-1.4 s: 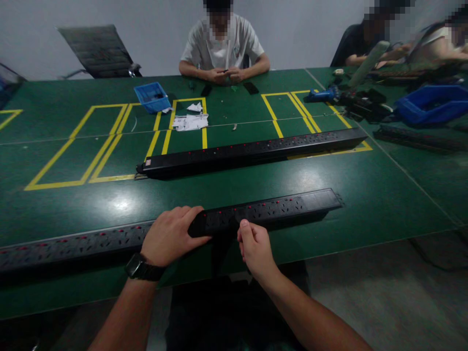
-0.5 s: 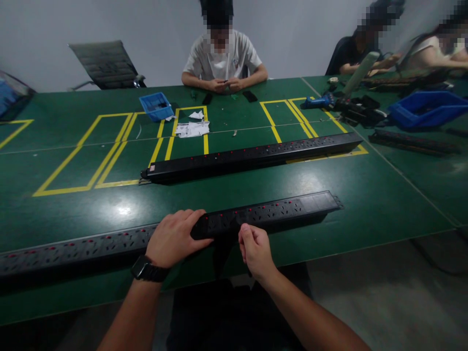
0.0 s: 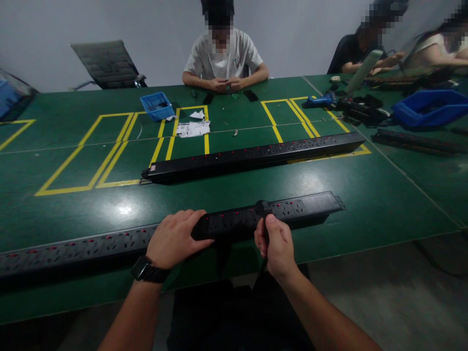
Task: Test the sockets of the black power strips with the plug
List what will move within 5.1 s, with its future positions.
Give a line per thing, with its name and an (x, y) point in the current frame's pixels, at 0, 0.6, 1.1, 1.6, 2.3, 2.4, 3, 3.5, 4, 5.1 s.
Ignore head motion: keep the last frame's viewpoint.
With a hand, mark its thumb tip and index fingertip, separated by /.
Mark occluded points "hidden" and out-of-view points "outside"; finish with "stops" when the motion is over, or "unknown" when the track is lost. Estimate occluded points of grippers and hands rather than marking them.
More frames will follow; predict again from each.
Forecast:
long black power strip: (150, 240) (150, 240) (150, 240) (150, 240) (150, 240) (150, 240) (150, 240) (148, 240) (133, 244) (133, 244)
black plug with cord: (262, 209) (257, 216) (257, 216) (257, 215) (255, 218) (255, 218) (255, 217) (286, 207) (254, 218) (252, 217)
left hand: (210, 234)/(206, 214) (210, 234)/(206, 213) (211, 234)/(206, 214) (229, 232)/(227, 209) (240, 226)/(241, 210) (242, 226)/(241, 210) (243, 226)/(240, 210) (247, 229)/(240, 210) (227, 234)/(221, 212) (227, 233)/(222, 212)
right hand: (267, 213)/(259, 233) (260, 215)/(256, 235) (260, 217)/(256, 237) (260, 216)/(256, 237) (260, 216)/(256, 237) (261, 216)/(256, 236) (259, 216)/(255, 238) (295, 210)/(284, 231) (258, 219)/(252, 242) (255, 218)/(250, 240)

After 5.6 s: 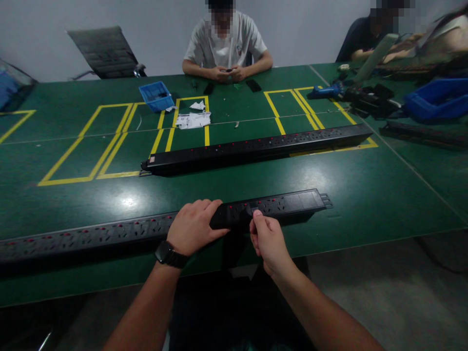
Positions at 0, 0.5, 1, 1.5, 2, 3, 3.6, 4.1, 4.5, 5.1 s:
long black power strip: (132, 234) (132, 234) (132, 234) (128, 235) (113, 240) stops
black plug with cord: (252, 210) (251, 209) (257, 205) (271, 207) (254, 214) (249, 215) (249, 214) (269, 203) (265, 212) (265, 211)
left hand: (227, 226)/(222, 205) (227, 226)/(222, 205) (222, 225)/(221, 205) (225, 226)/(221, 204) (207, 232)/(205, 209) stops
right hand: (254, 208)/(251, 230) (254, 210)/(250, 232) (257, 208)/(252, 231) (276, 209)/(268, 230) (259, 212)/(253, 235) (251, 215)/(246, 236) (251, 214)/(246, 236) (274, 204)/(266, 225) (269, 214)/(264, 235) (268, 211)/(263, 232)

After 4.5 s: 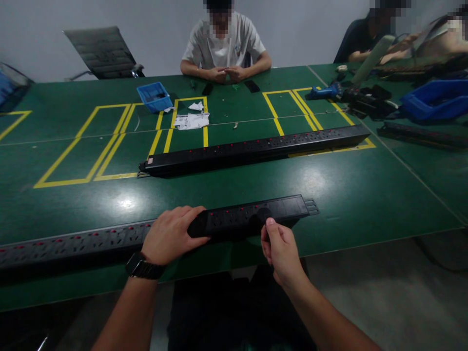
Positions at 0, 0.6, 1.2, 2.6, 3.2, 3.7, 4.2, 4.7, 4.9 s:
long black power strip: (111, 242) (111, 242) (111, 242) (111, 242) (111, 242) (135, 241) (183, 191) (187, 186) (187, 186)
black plug with cord: (264, 214) (263, 213) (263, 212) (363, 197) (361, 169) (382, 174) (383, 175) stops
left hand: (207, 233)/(206, 212) (208, 233)/(206, 211) (208, 233)/(205, 211) (207, 233)/(205, 210) (195, 237)/(190, 207) (183, 236)/(177, 218) (246, 192)/(232, 178) (233, 159)/(230, 134) (231, 165)/(231, 147)
right hand: (268, 216)/(263, 237) (267, 213)/(262, 234) (268, 212)/(262, 233) (346, 202)/(352, 211) (349, 179)/(346, 180) (373, 181)/(368, 183) unknown

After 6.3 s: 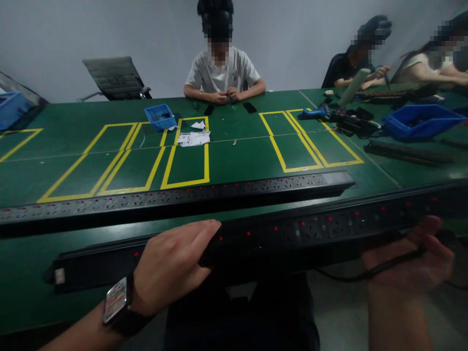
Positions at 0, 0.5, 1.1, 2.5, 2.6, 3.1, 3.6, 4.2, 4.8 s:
shorter black power strip with switch: (267, 244) (240, 250) (234, 240) (228, 241) (228, 241) (170, 245) (142, 238) (138, 242) (116, 246)
black plug with cord: (446, 239) (382, 245) (390, 243) (431, 231) (418, 224) (372, 228) (318, 220) (294, 237) (246, 222)
left hand: (206, 254)/(223, 227) (192, 261)/(204, 243) (197, 229)/(200, 205) (226, 257)/(229, 225) (224, 252)/(226, 226) (159, 246)/(165, 227) (204, 236)/(197, 214) (210, 234)/(197, 215) (203, 240)/(192, 221)
right hand: (427, 233)/(433, 217) (354, 241)/(344, 225) (365, 243)/(350, 235) (408, 225)/(401, 216) (402, 224)/(392, 214) (359, 229)/(348, 222) (310, 225)/(300, 216) (293, 240)/(284, 255) (250, 221)/(243, 242)

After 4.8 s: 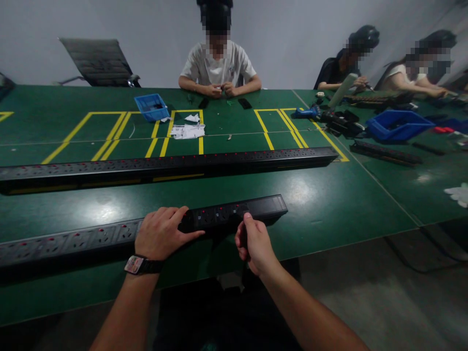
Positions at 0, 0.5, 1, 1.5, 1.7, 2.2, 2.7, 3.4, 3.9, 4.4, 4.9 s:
black plug with cord: (242, 212) (232, 209) (229, 208) (230, 210) (229, 211) (246, 206) (234, 212) (233, 212) (239, 208) (232, 212) (232, 211)
left hand: (199, 230)/(187, 212) (189, 228)/(176, 210) (189, 228)/(177, 209) (190, 228)/(177, 209) (190, 228)/(177, 209) (190, 228)/(177, 209) (212, 228)/(197, 209) stops
right hand: (246, 211)/(239, 231) (234, 208)/(227, 227) (231, 209)/(227, 227) (232, 210)/(229, 229) (232, 210)/(229, 228) (247, 211)/(241, 231) (235, 213)/(230, 234) (233, 211)/(229, 230) (238, 209)/(235, 228) (233, 211)/(229, 229) (232, 211)/(229, 230)

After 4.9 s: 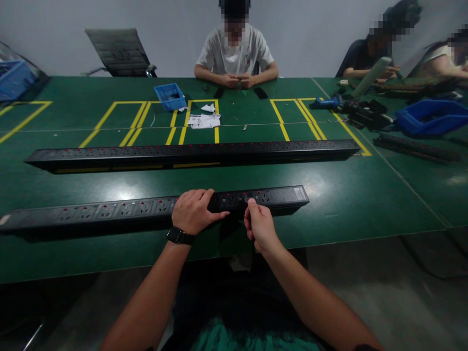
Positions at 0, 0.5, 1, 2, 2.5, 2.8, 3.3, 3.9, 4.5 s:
black plug with cord: (249, 198) (249, 199) (249, 198) (244, 212) (232, 203) (229, 202) (233, 201) (234, 200) (207, 200)
left hand: (227, 212)/(213, 195) (227, 212)/(213, 195) (227, 212)/(214, 194) (237, 222)/(246, 230) (237, 211)/(239, 215) (234, 209)/(236, 216) (240, 206)/(241, 213) (237, 204)/(238, 219) (213, 205)/(215, 219)
right hand: (250, 197)/(246, 215) (251, 198)/(246, 216) (250, 197)/(245, 215) (250, 213)/(248, 218) (293, 201)/(298, 181) (274, 207)/(279, 185) (265, 210)/(272, 192) stops

